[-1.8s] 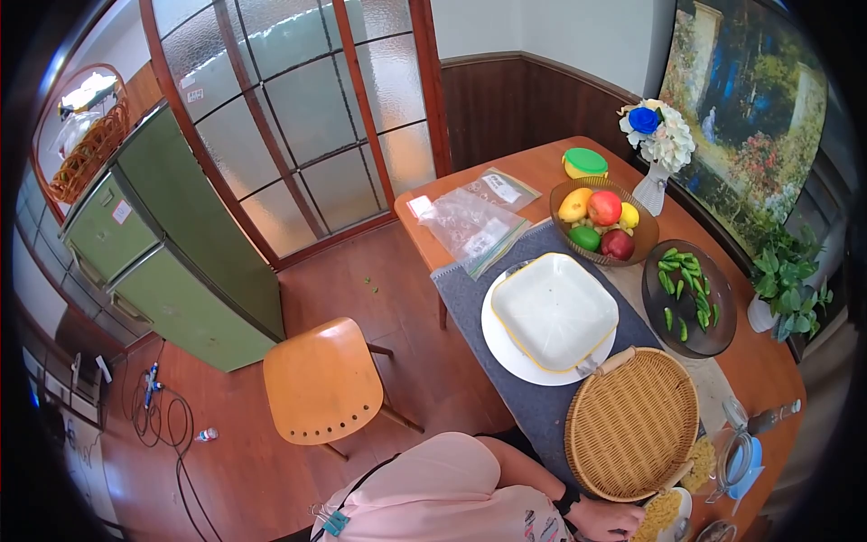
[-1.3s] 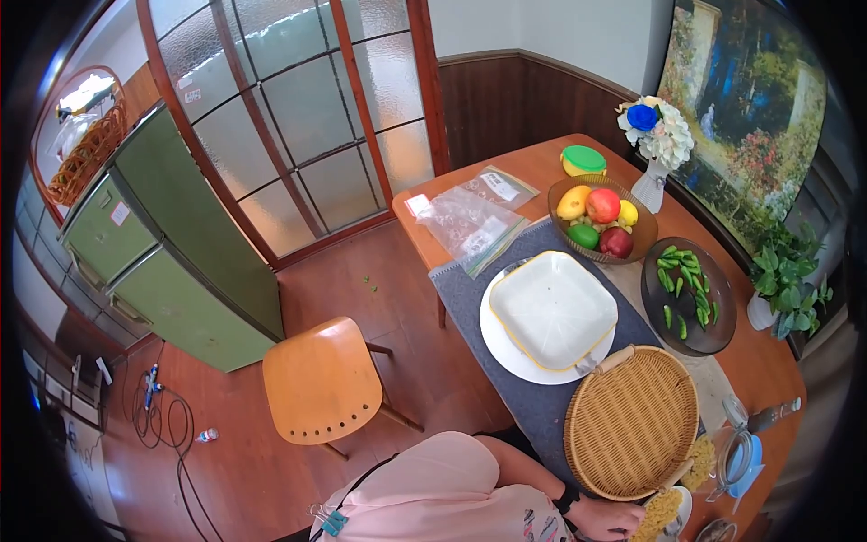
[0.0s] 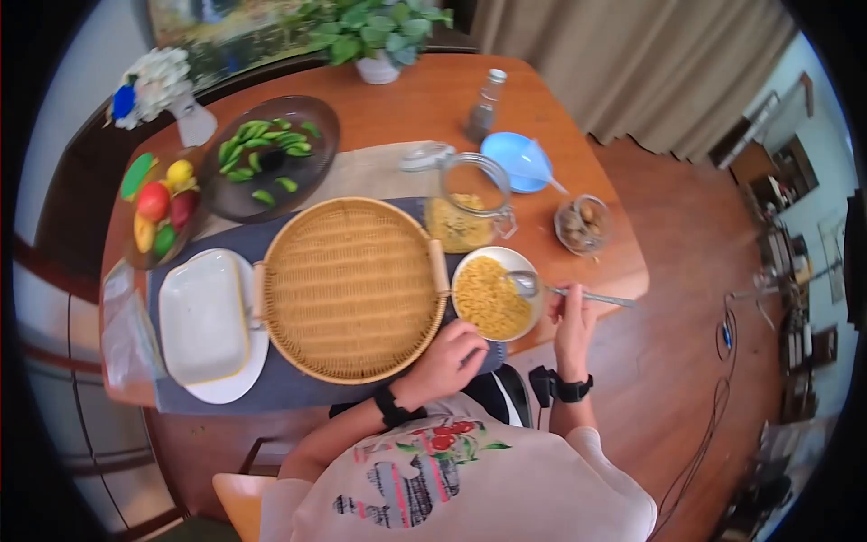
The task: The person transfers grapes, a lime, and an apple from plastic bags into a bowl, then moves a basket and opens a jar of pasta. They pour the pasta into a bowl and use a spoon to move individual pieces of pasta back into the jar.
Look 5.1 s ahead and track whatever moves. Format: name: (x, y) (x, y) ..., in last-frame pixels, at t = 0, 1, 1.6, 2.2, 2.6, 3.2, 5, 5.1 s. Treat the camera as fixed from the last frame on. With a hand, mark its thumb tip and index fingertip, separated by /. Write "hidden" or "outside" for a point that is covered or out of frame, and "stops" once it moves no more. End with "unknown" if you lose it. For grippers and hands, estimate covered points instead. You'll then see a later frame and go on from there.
metal spoon: (555, 290) (559, 293) (565, 289) (575, 237) (559, 282) stops
right hand: (576, 285)/(557, 290) (579, 283)/(558, 290) (593, 280)/(573, 284) (592, 239)/(572, 230) (576, 275)/(558, 279) (586, 275)/(566, 277) stops

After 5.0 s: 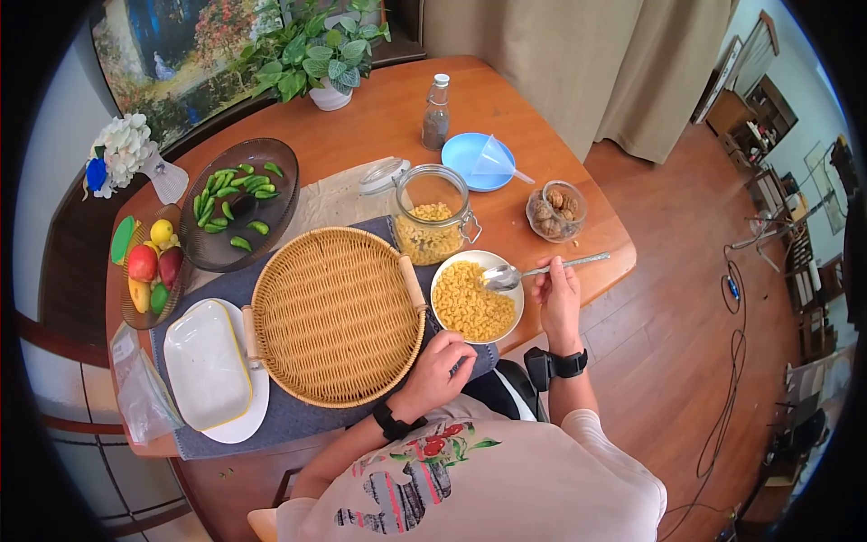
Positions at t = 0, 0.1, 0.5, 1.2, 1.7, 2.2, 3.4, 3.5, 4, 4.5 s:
metal spoon: (535, 271) (537, 271) (520, 210) (537, 264) (532, 271) (543, 258) (523, 267) (523, 267) (530, 270) (541, 252)
right hand: (559, 257)/(540, 264) (559, 257)/(541, 263) (544, 209)/(521, 202) (554, 253)/(538, 258) (552, 257)/(535, 265) (566, 243)/(547, 250) (537, 256)/(523, 262) (537, 256)/(522, 262) (552, 257)/(536, 263) (570, 237)/(549, 241)

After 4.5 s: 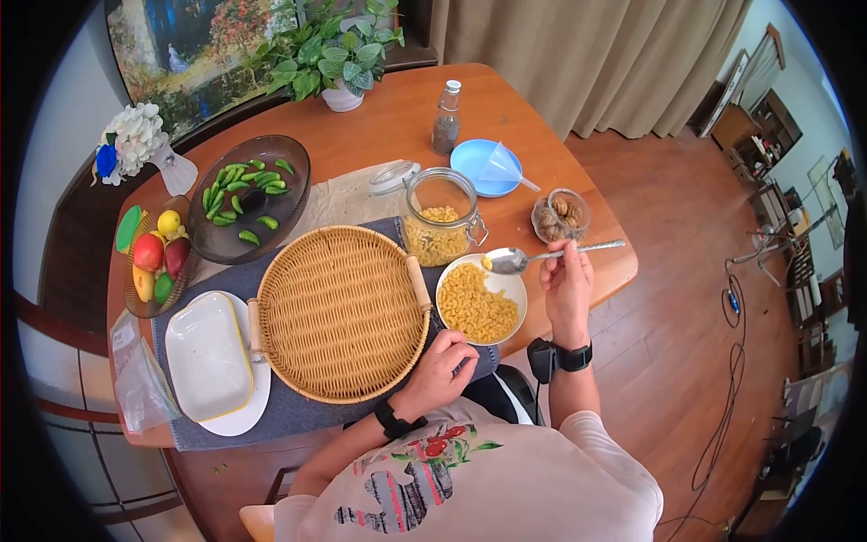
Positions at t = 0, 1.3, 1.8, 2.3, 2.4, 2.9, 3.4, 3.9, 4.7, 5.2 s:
metal spoon: (546, 256) (528, 268) (534, 271) (537, 223) (524, 212) (524, 227) (516, 235) (520, 235) (523, 286) (522, 282)
right hand: (574, 242)/(554, 246) (544, 259)/(530, 264) (559, 259)/(542, 263) (569, 218)/(547, 217) (552, 212)/(531, 207) (541, 231)/(525, 222) (526, 244)/(516, 232) (535, 246)/(522, 235) (523, 279)/(521, 284) (521, 274)/(517, 284)

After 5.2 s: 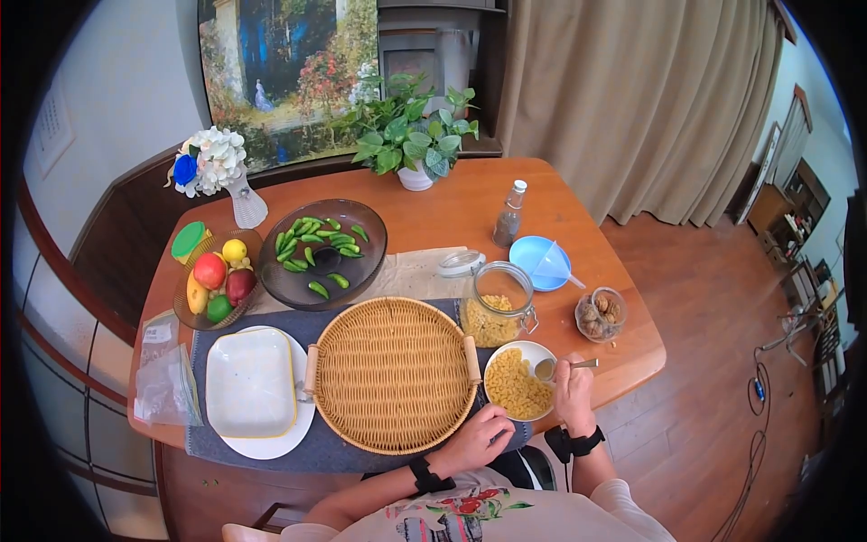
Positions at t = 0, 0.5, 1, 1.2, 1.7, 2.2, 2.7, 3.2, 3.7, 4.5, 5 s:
right hand: (562, 361)/(557, 369) (573, 361)/(565, 376) (579, 360)/(570, 375) (577, 360)/(569, 375) (578, 359)/(570, 373) (576, 357)/(565, 369) (574, 358)/(563, 373) (576, 358)/(563, 373) (584, 360)/(576, 365) (577, 362)/(569, 370) (572, 359)/(560, 364)

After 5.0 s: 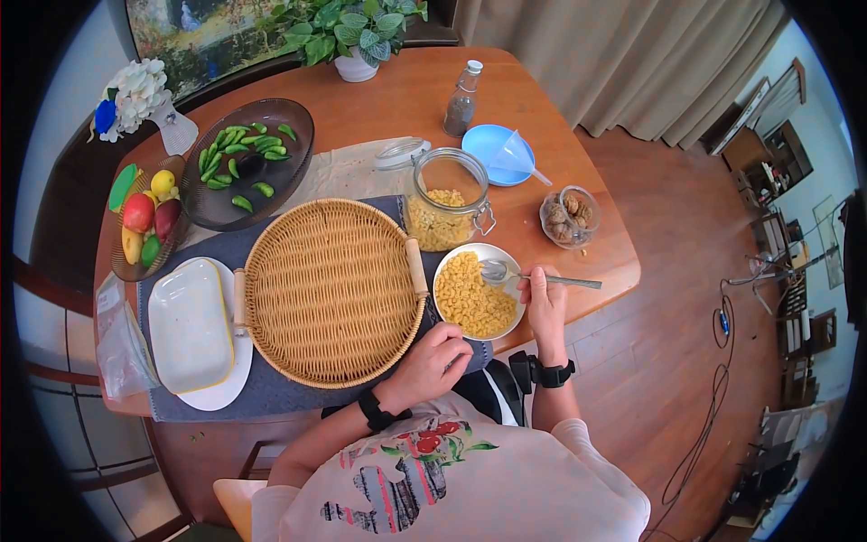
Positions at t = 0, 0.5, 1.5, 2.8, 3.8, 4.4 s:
metal spoon: (530, 276) (534, 276) (554, 237) (540, 274) (549, 271) (536, 277)
right hand: (538, 269)/(524, 274) (554, 267)/(539, 272) (575, 244)/(553, 231) (567, 262)/(548, 267) (572, 260)/(552, 266) (557, 265)/(538, 274)

